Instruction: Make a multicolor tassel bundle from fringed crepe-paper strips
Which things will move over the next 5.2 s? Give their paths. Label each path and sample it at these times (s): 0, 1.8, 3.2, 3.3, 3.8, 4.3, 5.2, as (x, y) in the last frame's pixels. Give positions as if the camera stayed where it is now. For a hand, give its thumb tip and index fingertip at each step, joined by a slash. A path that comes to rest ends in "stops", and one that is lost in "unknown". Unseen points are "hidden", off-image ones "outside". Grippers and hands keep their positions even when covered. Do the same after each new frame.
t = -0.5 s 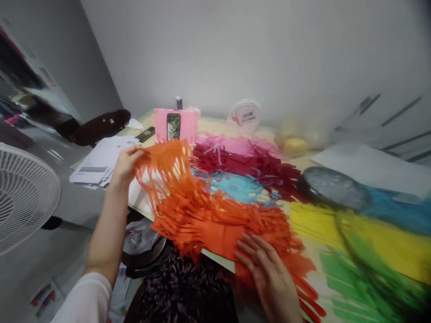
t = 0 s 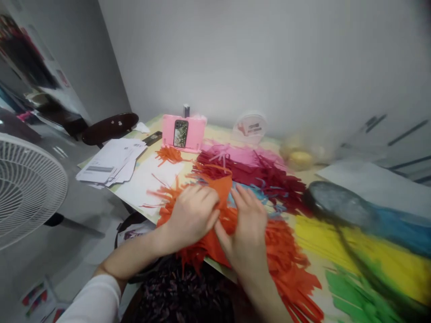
orange fringed crepe-paper strip: (219, 191) (248, 217) (240, 215) (240, 217) (240, 214) (238, 214) (237, 216)
left hand: (216, 207)/(217, 206) (225, 207)/(223, 208) (228, 201)/(230, 202) (226, 200)/(228, 205) (227, 204)/(218, 206) (223, 210)/(223, 208) (225, 207)/(216, 212)
right hand: (222, 216)/(231, 192) (281, 226)/(279, 190) (259, 220)/(255, 214) (262, 223)/(259, 219) (267, 223)/(261, 225) (257, 223)/(254, 222) (258, 224)/(250, 228)

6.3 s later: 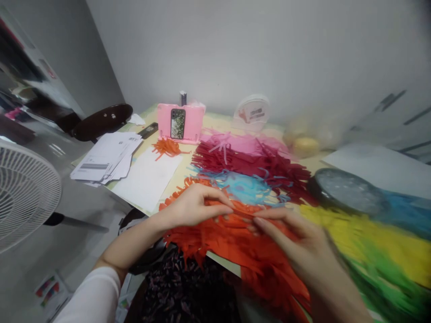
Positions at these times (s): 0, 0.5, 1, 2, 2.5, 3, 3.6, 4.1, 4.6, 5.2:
orange fringed crepe-paper strip: (244, 212) (238, 208) (235, 212) (253, 195) (215, 169) (229, 184) (241, 205) (222, 216) (222, 222) (225, 224)
left hand: (234, 212)/(235, 215) (224, 204)/(238, 203) (224, 216)/(231, 222) (241, 189)/(252, 191) (206, 142)/(209, 148) (223, 171)/(224, 174) (238, 197)/(239, 201) (239, 210)/(240, 212) (240, 221)/(238, 225) (242, 232)/(239, 222)
right hand: (254, 218)/(251, 219) (255, 217)/(249, 213) (259, 225)/(246, 228) (246, 193)/(240, 191) (331, 158)/(325, 162) (321, 167)/(323, 166) (250, 206)/(249, 203) (241, 215)/(242, 209) (241, 220)/(238, 224) (251, 221)/(249, 226)

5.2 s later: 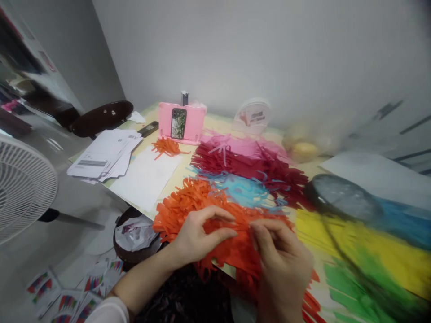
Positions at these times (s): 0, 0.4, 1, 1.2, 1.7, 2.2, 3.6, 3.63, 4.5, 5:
orange fringed crepe-paper strip: (226, 227) (219, 228) (212, 223) (154, 187) (137, 166) stops
light blue fringed crepe-paper strip: (242, 189) (242, 189) (242, 189) (242, 189) (242, 189) (238, 188) (280, 142) (280, 150) (260, 219) (258, 227)
left hand: (240, 235)/(237, 225) (235, 230)/(234, 226) (219, 223)/(223, 221) (147, 169)/(151, 165) (155, 175)/(158, 175) (211, 187)/(214, 186) (246, 142)/(251, 140) (243, 148)/(248, 145) (221, 226)/(249, 214) (222, 219)/(219, 220)
right hand: (249, 224)/(247, 229) (244, 224)/(242, 226) (238, 223)/(237, 225) (243, 225)/(241, 214) (258, 201)/(257, 202) (254, 207)/(248, 204) (303, 150)/(300, 137) (302, 157)/(298, 147) (301, 232)/(287, 233) unknown

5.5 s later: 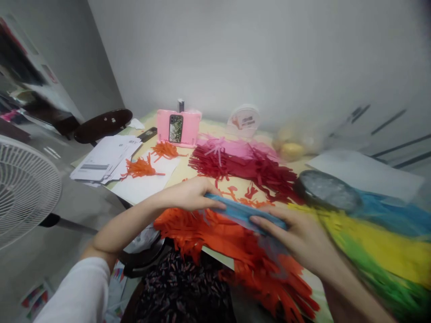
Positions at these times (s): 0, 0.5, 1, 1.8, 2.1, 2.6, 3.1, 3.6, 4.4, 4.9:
light blue fringed crepe-paper strip: (244, 214) (246, 211) (243, 209) (244, 207) (240, 206) (239, 209) (240, 209) (232, 220) (236, 220) (236, 191)
left hand: (227, 210)/(215, 214) (228, 203)/(234, 207) (230, 206)/(209, 213) (226, 202)/(231, 207) (225, 204)/(222, 211) (228, 206)/(223, 208) (222, 204)/(224, 211) (229, 222)/(229, 227) (223, 193)/(233, 195) (232, 162)/(233, 167)
right hand: (251, 217)/(253, 227) (267, 219)/(264, 220) (260, 215)/(265, 224) (262, 217)/(258, 216) (262, 218)/(258, 223) (254, 217)/(256, 220) (257, 218)/(252, 221) (253, 238)/(235, 235) (228, 202)/(223, 202) (304, 172)/(300, 175)

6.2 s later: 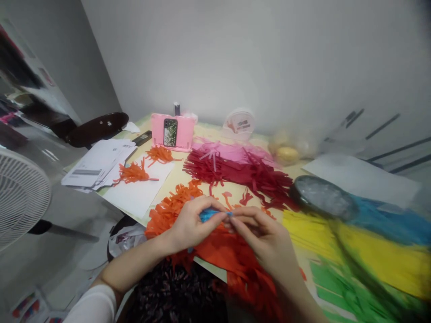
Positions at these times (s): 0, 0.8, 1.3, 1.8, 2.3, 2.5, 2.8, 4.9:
light blue fringed crepe-paper strip: (210, 215) (200, 219) (196, 220) (194, 220) (197, 224) (197, 223) (198, 223) (153, 150)
left hand: (226, 214)/(227, 217) (216, 219)/(217, 221) (220, 218)/(216, 218) (217, 219)/(215, 217) (221, 226)/(217, 226) (219, 220)/(215, 218) (224, 226)/(225, 216) (174, 156)/(172, 157)
right hand: (232, 219)/(231, 217) (224, 215)/(220, 220) (222, 216)/(221, 222) (218, 220)/(215, 218) (221, 221)/(219, 225) (221, 224)/(220, 220) (226, 223)/(225, 224) (383, 221)/(374, 224)

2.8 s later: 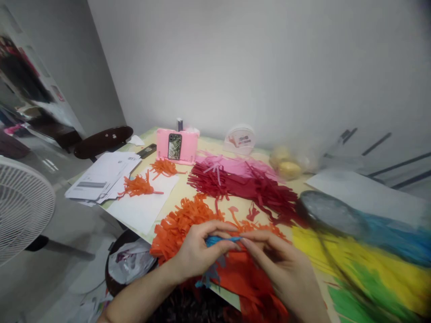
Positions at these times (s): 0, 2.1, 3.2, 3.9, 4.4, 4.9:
light blue fringed crepe-paper strip: (215, 241) (160, 163) (163, 167) stops
folded blue fringed crepe-paper stack: (397, 237) (397, 237) hidden (276, 210) (258, 183) (256, 197)
yellow fringed crepe-paper stack: (370, 266) (370, 266) (370, 266) (370, 266) (430, 289) outside
left hand: (239, 245)/(238, 234) (179, 169)/(178, 170) (256, 215)/(254, 220) (315, 168)/(297, 166) (271, 137)/(252, 131) (262, 163)/(248, 159)
right hand: (241, 242)/(240, 243) (400, 243)/(392, 246) unknown

